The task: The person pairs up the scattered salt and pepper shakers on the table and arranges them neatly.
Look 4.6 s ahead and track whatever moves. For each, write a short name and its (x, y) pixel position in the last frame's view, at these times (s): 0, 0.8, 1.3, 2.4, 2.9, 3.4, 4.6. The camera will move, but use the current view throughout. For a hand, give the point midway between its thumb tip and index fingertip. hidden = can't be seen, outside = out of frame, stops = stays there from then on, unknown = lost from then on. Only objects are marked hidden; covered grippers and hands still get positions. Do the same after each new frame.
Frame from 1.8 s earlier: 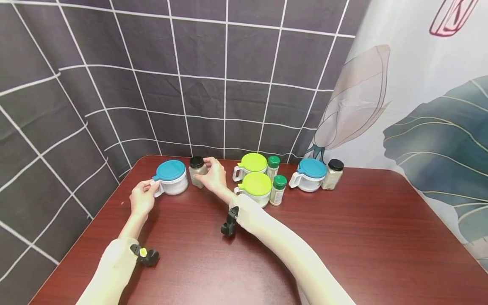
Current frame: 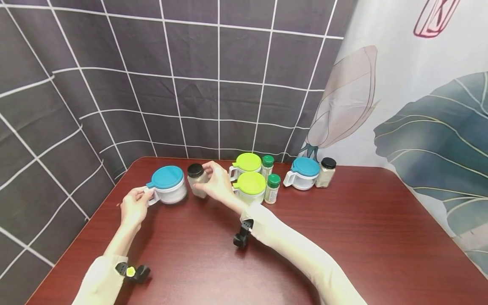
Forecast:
white seasoning pot with blue lid: (169, 185) (176, 188) (182, 190) (197, 199) (206, 202) (215, 207) (236, 209)
glass shaker with black cap: (197, 180) (204, 184) (211, 186) (226, 198) (235, 200) (247, 205) (271, 208)
left hand: (151, 190) (157, 193) (163, 195) (179, 201) (187, 205) (197, 207) (218, 210)
right hand: (199, 177) (207, 182) (213, 184) (228, 196) (239, 199) (251, 203) (275, 205)

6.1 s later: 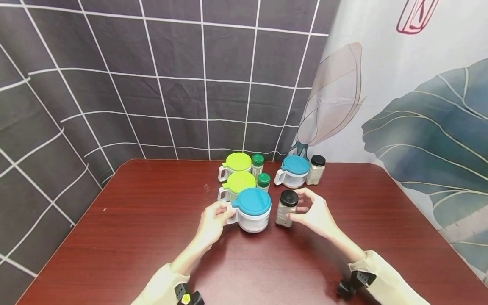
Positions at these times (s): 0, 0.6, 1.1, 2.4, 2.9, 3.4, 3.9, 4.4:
white seasoning pot with blue lid: (253, 210) (263, 209) (269, 208) (290, 203) (292, 201) (297, 199) stops
glass shaker with black cap: (287, 208) (292, 207) (299, 204) (316, 197) (318, 196) (323, 194) stops
left hand: (237, 211) (247, 210) (254, 209) (278, 204) (280, 202) (285, 200) (288, 198) (288, 197)
right hand: (292, 205) (297, 204) (304, 201) (322, 194) (325, 192) (329, 190) stops

